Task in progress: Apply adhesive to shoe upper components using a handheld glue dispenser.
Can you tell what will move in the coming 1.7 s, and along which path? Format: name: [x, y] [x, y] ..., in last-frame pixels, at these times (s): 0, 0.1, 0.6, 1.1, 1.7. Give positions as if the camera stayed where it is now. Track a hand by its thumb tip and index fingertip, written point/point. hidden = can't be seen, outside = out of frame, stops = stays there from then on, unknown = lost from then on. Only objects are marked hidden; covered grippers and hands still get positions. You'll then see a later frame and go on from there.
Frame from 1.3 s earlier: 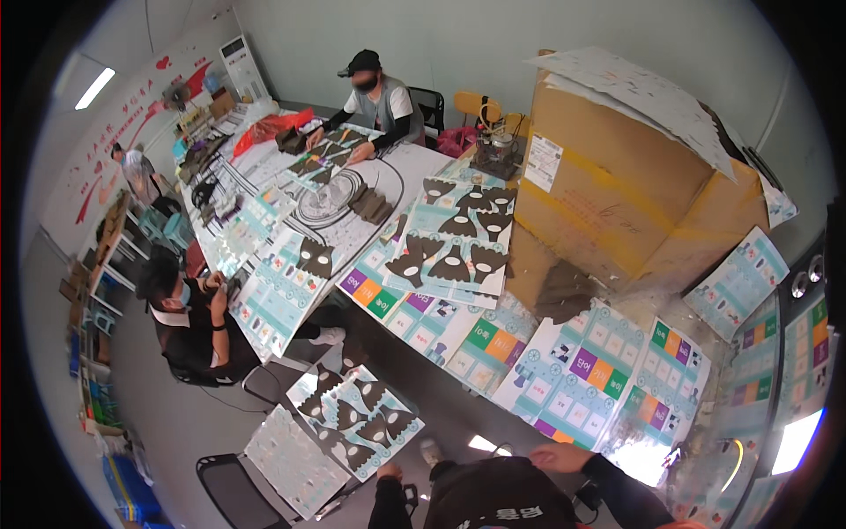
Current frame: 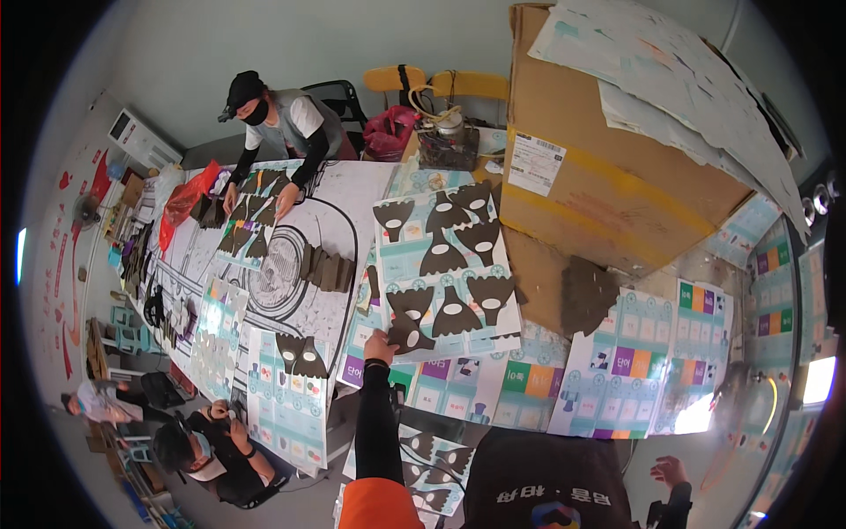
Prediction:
left hand: [399, 348]/[386, 339] [389, 355]/[379, 344] [380, 264]/[383, 252] [394, 335]/[376, 338] [395, 334]/[378, 340]
right hand: [658, 468]/[657, 463] [657, 469]/[655, 464] [650, 496]/[649, 491] [643, 504]/[642, 500] [656, 478]/[655, 473]

